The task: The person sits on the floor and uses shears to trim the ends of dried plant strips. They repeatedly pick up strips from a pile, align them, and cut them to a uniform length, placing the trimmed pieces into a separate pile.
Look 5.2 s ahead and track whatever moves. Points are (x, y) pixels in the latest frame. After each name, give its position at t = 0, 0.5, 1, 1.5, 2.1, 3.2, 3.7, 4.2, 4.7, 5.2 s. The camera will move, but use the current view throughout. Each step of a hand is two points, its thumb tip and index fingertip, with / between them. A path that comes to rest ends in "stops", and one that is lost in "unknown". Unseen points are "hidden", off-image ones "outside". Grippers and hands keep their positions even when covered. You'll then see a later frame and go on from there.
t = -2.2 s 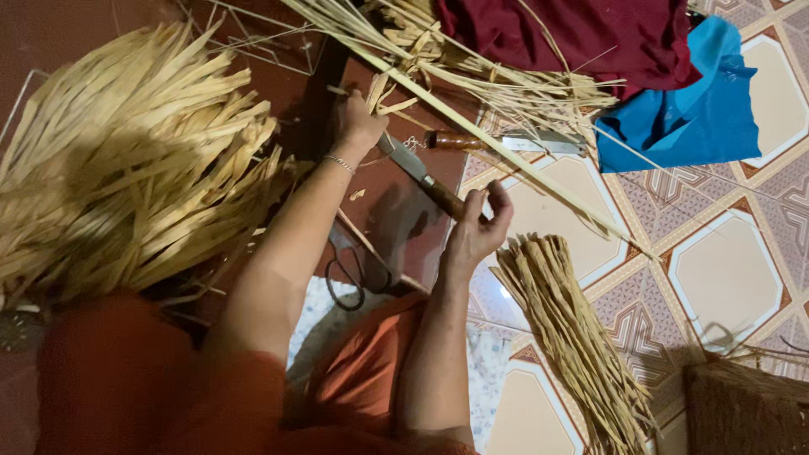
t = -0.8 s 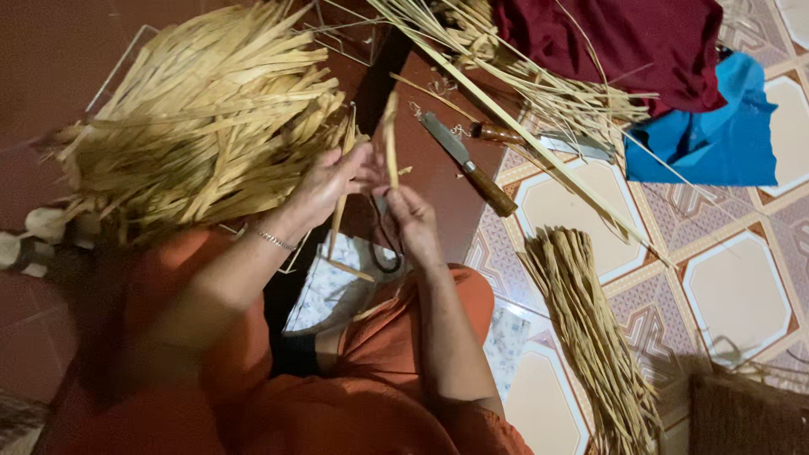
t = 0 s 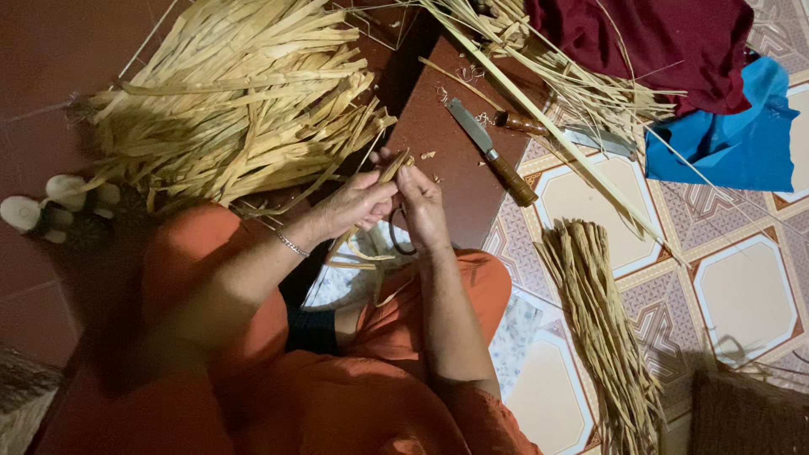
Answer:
small bunch of dried plant strips: (387, 177) (405, 214) (403, 237) (404, 253) (422, 207) (416, 212) (432, 226) (423, 222) (421, 224) (414, 220)
left hand: (396, 184)/(398, 193) (403, 225)/(397, 242) (341, 272)/(333, 271) (278, 249)/(280, 241) (312, 167)/(317, 161) (389, 244)/(385, 257) (323, 271)/(308, 285) (332, 191)/(330, 191) (313, 198)/(317, 187) (395, 198)/(392, 195)
right hand: (404, 170)/(385, 161) (452, 164)/(448, 165) (528, 175)/(521, 182) (527, 165)/(517, 167) (544, 164)/(527, 153) (473, 156)/(463, 158) (543, 167)/(532, 166) (506, 154)/(493, 157) (483, 144)/(480, 159) (429, 171)/(425, 169)

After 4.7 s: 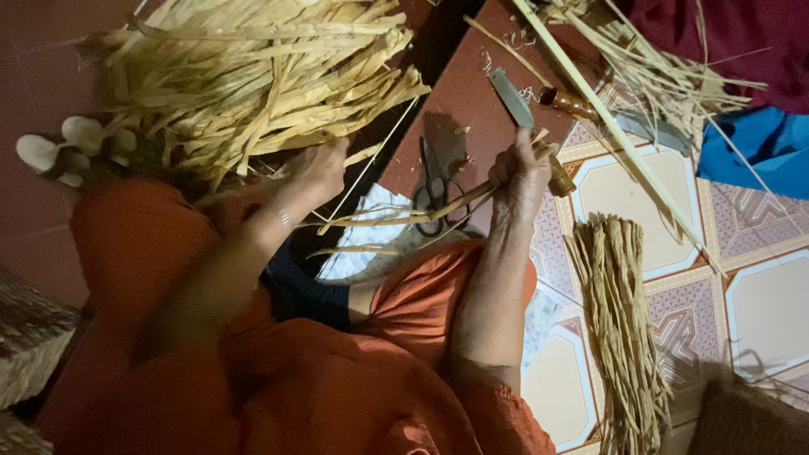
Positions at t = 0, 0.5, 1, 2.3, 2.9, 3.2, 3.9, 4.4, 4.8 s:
black metal shears: (435, 190) (435, 190) (435, 190) (435, 190) (435, 190) (427, 187) (416, 181) (411, 192) (408, 193)
small bunch of dried plant strips: (449, 207) (442, 203) (428, 206) (399, 192) (344, 191) (337, 187) (329, 166) stops
left hand: (334, 167)/(339, 155) (425, 178)/(421, 174) (439, 179)/(438, 188) (400, 168)/(399, 175) (376, 193)/(380, 201) (357, 161)/(373, 177) (359, 154)/(360, 154) (365, 161)/(369, 156) (363, 157)/(367, 156)
right hand: (528, 127)/(522, 143) (466, 152)/(461, 150) (476, 145)/(462, 142) (438, 150)/(421, 141) (428, 165)/(431, 158) (430, 188)/(450, 168) (421, 192)/(412, 173) (410, 203)/(403, 180) (408, 198)/(398, 186)

